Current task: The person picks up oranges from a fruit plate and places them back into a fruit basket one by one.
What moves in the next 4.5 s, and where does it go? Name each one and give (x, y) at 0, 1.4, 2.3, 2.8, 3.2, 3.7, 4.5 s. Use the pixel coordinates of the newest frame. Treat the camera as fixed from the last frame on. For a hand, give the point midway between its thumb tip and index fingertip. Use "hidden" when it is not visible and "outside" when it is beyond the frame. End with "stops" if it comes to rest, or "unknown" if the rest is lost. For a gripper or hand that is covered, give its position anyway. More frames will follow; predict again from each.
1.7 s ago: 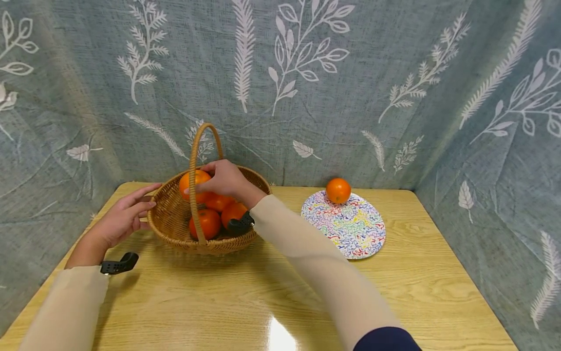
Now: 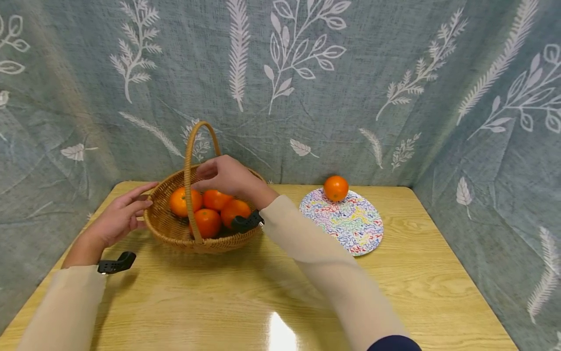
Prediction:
orange: (336, 188) (336, 188) (335, 189) (336, 189) (333, 187) (317, 185) (275, 181)
right hand: (187, 180) (321, 168) (318, 179) (320, 181) (317, 179) (302, 178) (261, 173)

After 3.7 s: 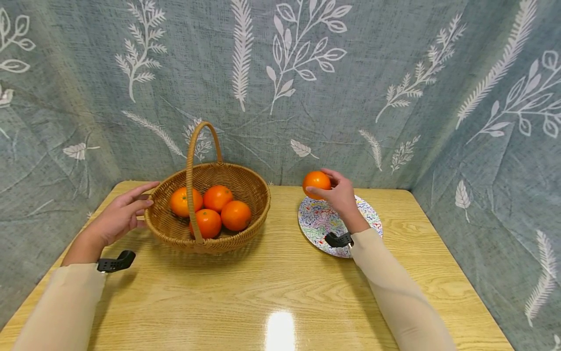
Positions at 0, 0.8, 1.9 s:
orange: (317, 185) (276, 179) (240, 184)
right hand: (302, 178) (262, 173) (225, 179)

